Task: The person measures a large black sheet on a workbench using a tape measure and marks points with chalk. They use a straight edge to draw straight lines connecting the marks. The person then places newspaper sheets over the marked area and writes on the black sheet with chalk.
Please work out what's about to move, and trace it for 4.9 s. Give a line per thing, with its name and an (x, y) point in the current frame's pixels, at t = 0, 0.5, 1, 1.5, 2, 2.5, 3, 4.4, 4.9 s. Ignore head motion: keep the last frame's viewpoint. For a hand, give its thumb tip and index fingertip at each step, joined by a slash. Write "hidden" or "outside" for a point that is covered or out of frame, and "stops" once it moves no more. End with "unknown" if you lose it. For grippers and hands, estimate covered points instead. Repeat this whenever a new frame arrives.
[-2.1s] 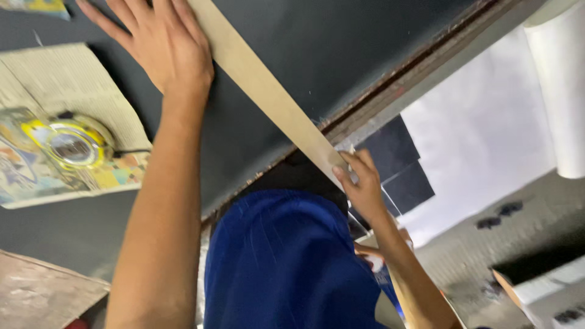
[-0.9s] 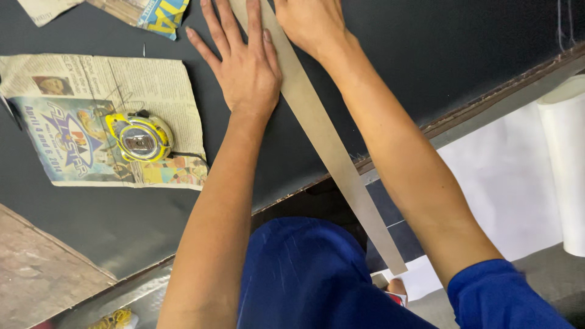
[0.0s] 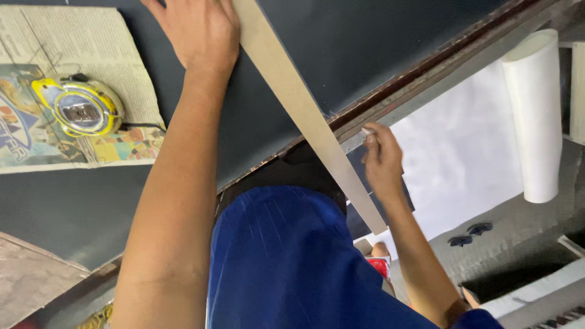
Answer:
long cardboard straight edge: (196, 159) (153, 213) (209, 50) outside hidden hidden hidden hidden hidden
white chalk stick: (367, 132) (341, 94) (302, 36) outside outside hidden hidden hidden hidden
newspaper piece with colorful star advert: (64, 90) (64, 90) (64, 90) (64, 90) (64, 90) (64, 90) (64, 90) outside outside
yellow tape measure: (80, 108) (80, 108) (80, 108) (80, 108) (80, 108) (80, 108) (80, 108) outside outside
right hand: (369, 137)/(367, 129) (290, 213)/(292, 186) (310, 98)/(293, 53) outside outside outside outside (269, 77)/(256, 52) (317, 94)/(306, 78)

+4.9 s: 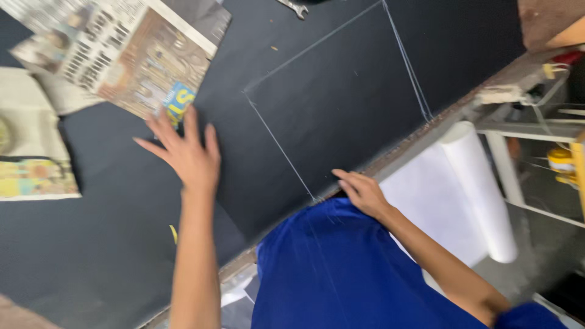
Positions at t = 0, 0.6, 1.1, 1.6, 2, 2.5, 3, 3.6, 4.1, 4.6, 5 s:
rectangular black-and-white newspaper sheet: outside outside outside outside outside (290, 128) (289, 140) (321, 122) (323, 134) (331, 115) (319, 126)
newspaper piece with bold headline and brown photo: (128, 53) outside (40, 30) (40, 30) (40, 30) (40, 30) (40, 30) (40, 30) (40, 30) (40, 30) hidden
left hand: (213, 129)/(193, 107) (138, 32)/(115, 0) (158, 137)/(154, 123) (201, 167)/(193, 156) (243, 137)/(231, 123) (265, 146)/(223, 132) (250, 159)/(225, 145) (321, 150)/(300, 124) (286, 143)/(263, 117) (267, 139)/(227, 107) (328, 147)/(303, 117)
right hand: (340, 181)/(334, 168) (355, 164)/(353, 157) (336, 131)/(337, 122) outside (290, 44)/(283, 35) (331, 160)/(328, 137) (327, 118)/(322, 112) (384, 125)/(389, 114) (365, 117)/(361, 78) (369, 107)/(377, 58) (408, 101)/(398, 94)

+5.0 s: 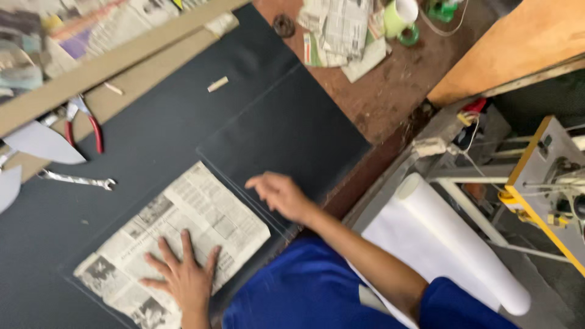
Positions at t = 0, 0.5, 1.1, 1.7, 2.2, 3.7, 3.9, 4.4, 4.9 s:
rectangular black-and-white newspaper sheet: (174, 251) (184, 209) (159, 256) (242, 183) (197, 162) (224, 178) stops
large folded newspaper sheet: (346, 26) (346, 26) (346, 26) (346, 26) outside (325, 102) (336, 107) (379, 103) (345, 130)
left hand: (221, 250)/(185, 231) (225, 228)/(189, 207) (184, 247)/(120, 270) (254, 189)/(214, 180) (209, 161)/(168, 165) (274, 166)/(259, 166) (284, 180)/(273, 179) (320, 188)/(304, 193) (283, 174)/(261, 168)
right hand: (261, 189)/(250, 187) (318, 173)/(311, 176) (239, 225)/(234, 201) (296, 158)/(296, 142) (352, 72)/(356, 52) (342, 120)/(342, 97) (355, 95)/(350, 83) (347, 70)/(341, 66) (316, 79)/(306, 61)

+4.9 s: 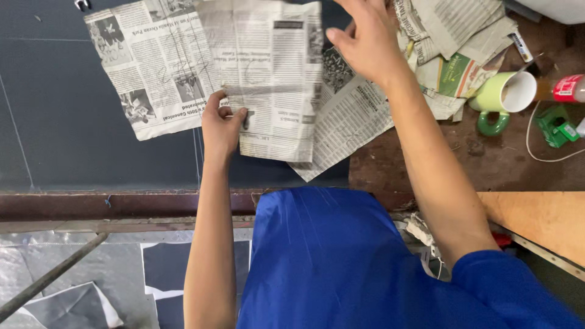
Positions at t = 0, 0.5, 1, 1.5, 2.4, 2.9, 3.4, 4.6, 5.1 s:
large folded newspaper sheet: (292, 91) (286, 97) (282, 95) (277, 88) (277, 86) (270, 90) (275, 88) (270, 86) (295, 87)
left hand: (246, 111)/(230, 91) (214, 109)/(194, 85) (212, 102)/(198, 77) (259, 122)/(245, 84) (282, 133)/(279, 100) (280, 135)/(270, 100) (236, 114)/(214, 87) (263, 89)/(258, 76) (338, 122)/(334, 104)
right hand: (327, 31)/(327, 0) (361, 105)/(378, 67) (325, 129)/(344, 87) (327, 135)/(312, 92) (298, 88)/(298, 43) (284, 76)/(284, 31) (373, 38)/(382, 29) (336, 82)/(349, 75) (332, 80)/(332, 77)

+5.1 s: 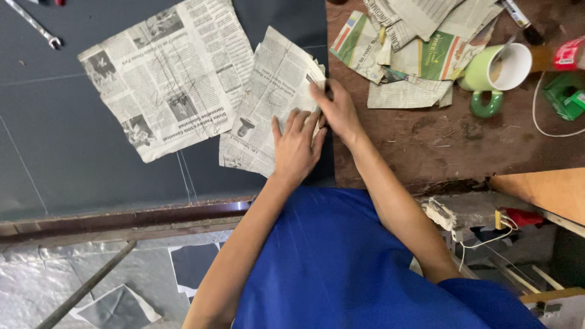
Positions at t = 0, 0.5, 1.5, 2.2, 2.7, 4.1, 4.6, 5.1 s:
white chalk stick: hidden hidden (284, 25) (336, 127) (335, 132) (358, 103) (367, 167) (367, 159)
rectangular black-and-white newspaper sheet: (166, 78) (180, 73) (141, 38) (151, 27) (196, 79) hidden hidden hidden
large folded newspaper sheet: (272, 102) (386, 36) outside outside outside outside outside hidden
left hand: (321, 131)/(316, 113) (217, 116)/(179, 99) (193, 62)/(163, 28) (250, 92)/(229, 63) (225, 87)/(187, 79) (336, 138)/(344, 84) (348, 170)/(357, 135) (349, 170)/(363, 132)
right hand: (311, 88)/(313, 83) (440, 12)/(453, 6) (288, 29)/(287, 30) (343, 131)/(337, 133) (341, 132)/(336, 131) (363, 105)/(362, 104) (369, 166)/(370, 162) (368, 161)/(369, 158)

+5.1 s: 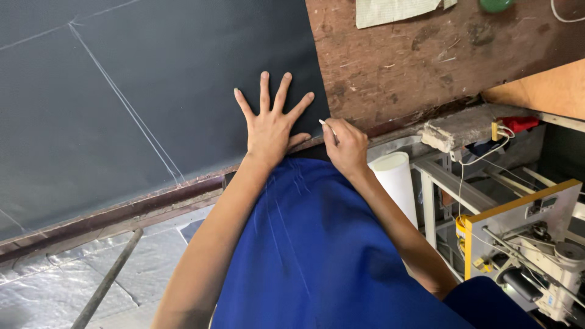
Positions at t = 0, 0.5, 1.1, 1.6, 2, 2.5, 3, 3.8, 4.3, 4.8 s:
white chalk stick: (324, 124) (320, 118) (330, 128) (341, 117) (226, 179) (181, 185) (167, 188) (171, 174) (186, 169) (200, 163)
left hand: (308, 141)/(312, 95) (307, 139)/(313, 93) (306, 142)/(312, 95) (301, 143)/(305, 97) (181, 184)/(157, 148) (180, 198)/(161, 149) (170, 193)/(150, 142) (167, 190)/(145, 140) stops
right hand: (326, 126)/(326, 123) (326, 125)/(327, 126) (332, 130)/(335, 132) (349, 113)/(347, 111) (235, 177)/(240, 172) (183, 187)/(187, 185) (166, 187)/(172, 187) (171, 182)/(178, 183) (172, 193)/(180, 194) (203, 166)/(208, 165)

